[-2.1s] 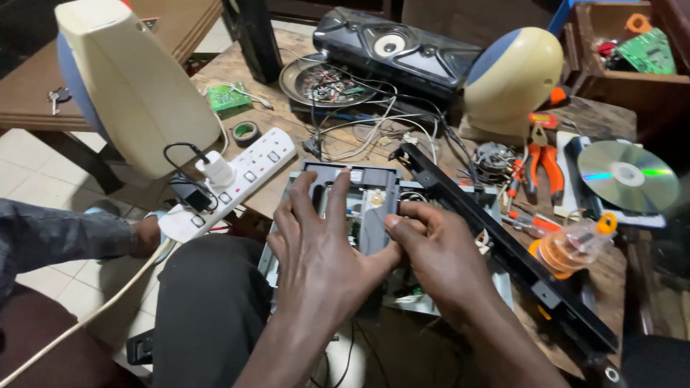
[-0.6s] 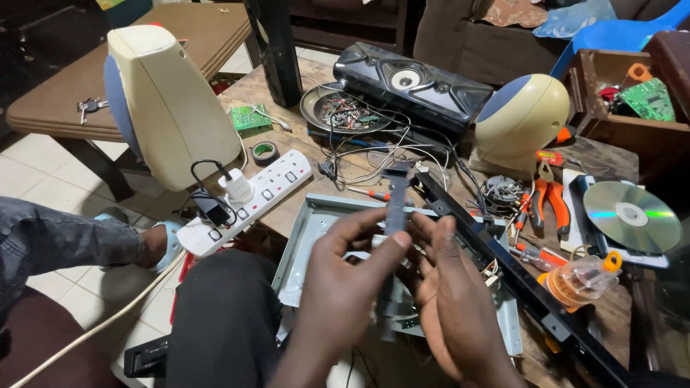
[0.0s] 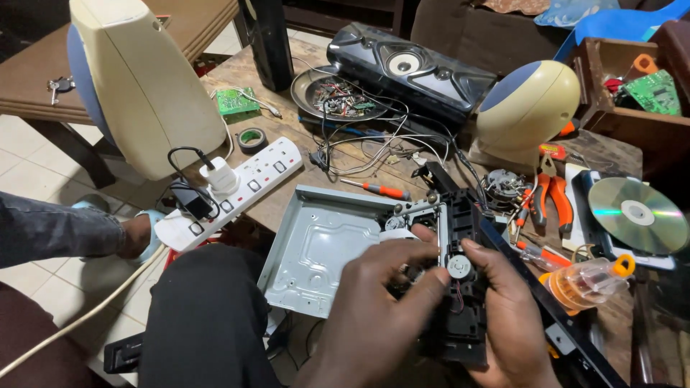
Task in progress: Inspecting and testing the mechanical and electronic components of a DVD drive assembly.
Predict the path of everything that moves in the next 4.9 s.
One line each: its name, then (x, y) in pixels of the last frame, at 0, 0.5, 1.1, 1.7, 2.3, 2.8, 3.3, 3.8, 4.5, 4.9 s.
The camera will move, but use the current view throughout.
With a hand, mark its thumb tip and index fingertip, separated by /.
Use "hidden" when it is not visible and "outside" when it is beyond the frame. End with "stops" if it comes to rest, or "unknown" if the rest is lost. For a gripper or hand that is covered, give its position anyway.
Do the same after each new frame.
black DVD drive mechanism: (451, 275) (426, 265) (453, 270) (461, 277) (487, 280) (502, 283) (515, 285) (509, 287) stops
left hand: (442, 274)/(441, 250) (372, 256)/(373, 238) (387, 266)/(385, 233) (392, 267)/(392, 237) (411, 269)/(404, 236) (407, 268)/(416, 254) (411, 272)/(416, 262) (417, 277)/(423, 269) (422, 282)/(431, 265) (430, 289)/(437, 257)
right hand: (475, 225)/(430, 209) (461, 219)/(438, 204) (514, 273)/(514, 248) (523, 283)/(527, 267) (580, 262)/(588, 261) (595, 271)/(596, 273) (618, 303)/(614, 296) (609, 281)/(606, 277) (602, 308)/(609, 274) (619, 280)/(629, 294)

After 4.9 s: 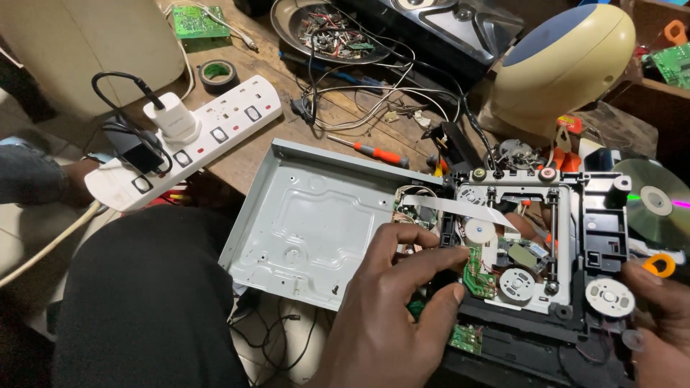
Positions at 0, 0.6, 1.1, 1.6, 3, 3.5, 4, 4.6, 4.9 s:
left hand: (459, 289)/(465, 245) (473, 297)/(471, 242) (506, 325)/(481, 244) (505, 335)/(463, 238) (438, 302)/(440, 223) (417, 300)/(436, 227) (414, 294)/(440, 226) (420, 305)/(440, 243) (422, 310)/(443, 264)
right hand: (632, 271)/(642, 287) (626, 276)/(632, 267) (609, 287)/(619, 304) (609, 321)/(635, 269) (632, 314)/(639, 304) unknown

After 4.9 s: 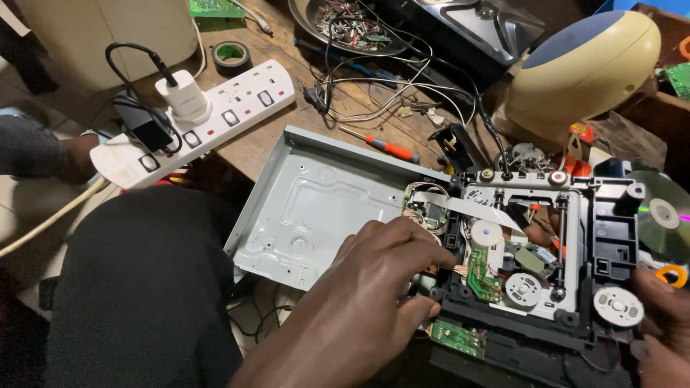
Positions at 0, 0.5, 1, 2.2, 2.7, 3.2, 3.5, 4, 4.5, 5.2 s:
black DVD drive mechanism: (536, 283) (536, 283) (535, 284) (524, 287) (523, 277) (434, 244) (374, 237) (330, 219) (324, 217) (351, 216)
left hand: (432, 309)/(456, 265) (432, 313)/(480, 262) (445, 319)/(499, 268) (510, 326)/(473, 256) (542, 328)/(461, 231) (415, 247)/(426, 191) (318, 204)/(400, 181) (245, 181)/(344, 170) (235, 182)/(338, 165) (239, 188)/(361, 163)
right hand: (631, 330)/(621, 302) (641, 275)/(638, 274) (618, 306)/(632, 314) (628, 286)/(622, 277) (624, 87)/(467, 81) (521, 243)/(472, 197) (483, 272)/(479, 227) (443, 262)/(450, 243) (403, 261)/(400, 250) (337, 342)/(353, 306)

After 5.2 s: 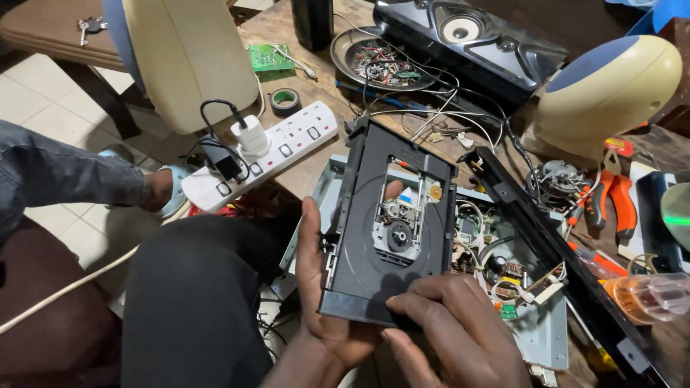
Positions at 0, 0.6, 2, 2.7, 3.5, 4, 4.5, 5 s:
black DVD drive mechanism: (394, 224) (405, 230) (396, 232) (393, 230) (388, 234) (379, 239) (381, 254) (380, 249)
left hand: (305, 203)/(400, 181) (381, 219)/(409, 215) (374, 216)/(396, 229) (362, 218)/(399, 226) (333, 214)/(381, 198) (325, 223)/(373, 204) (313, 244)/(370, 205) (308, 234)/(369, 203)
right hand: (386, 326)/(398, 298) (401, 328)/(412, 304) (411, 315)/(407, 303) (421, 321)/(418, 289) (425, 309)/(418, 304) (421, 316)/(427, 284) (455, 270)/(444, 256) (450, 288)/(445, 284)

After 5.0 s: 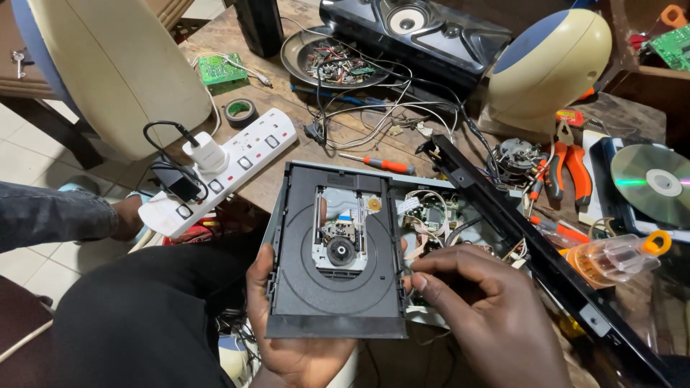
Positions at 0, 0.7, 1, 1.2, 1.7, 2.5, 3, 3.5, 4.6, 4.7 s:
black DVD drive mechanism: (340, 250) (343, 247) (347, 248) (350, 248) (352, 252) (356, 250) (348, 243) (339, 245) (410, 203) (413, 194)
left hand: (263, 246)/(322, 206) (273, 244)/(331, 203) (281, 247)/(338, 220) (280, 249)/(341, 224) (291, 254)/(345, 233) (303, 249)/(339, 257) (296, 241)/(340, 224) (260, 224)/(327, 210) (332, 212)/(303, 166) (365, 189)/(349, 130)
right hand: (414, 279)/(410, 275) (375, 342)/(377, 296) (370, 339)/(374, 305) (369, 322)/(367, 279) (344, 373)/(348, 280) (351, 346)/(353, 282) (343, 335)/(347, 277) (416, 308)/(403, 275) (469, 245)/(466, 224) (476, 240)/(475, 220)

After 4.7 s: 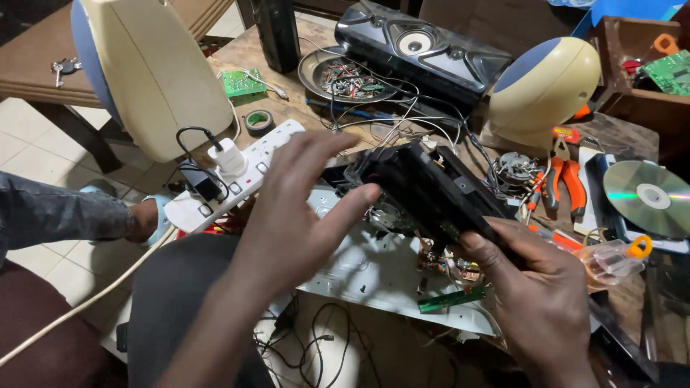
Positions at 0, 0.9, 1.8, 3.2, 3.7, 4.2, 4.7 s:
black DVD drive mechanism: (415, 199) (425, 184) (428, 187) (423, 195) stops
left hand: (373, 189)/(360, 140) (408, 160)/(407, 128) (393, 168)/(401, 135) (386, 189)/(397, 149) (376, 180)/(396, 147) stops
right hand: (471, 241)/(471, 224) (478, 242)/(474, 235) (481, 246)/(495, 235) (486, 253)/(504, 220) (484, 253)/(501, 223) (485, 250)/(502, 219) (486, 252)/(503, 218)

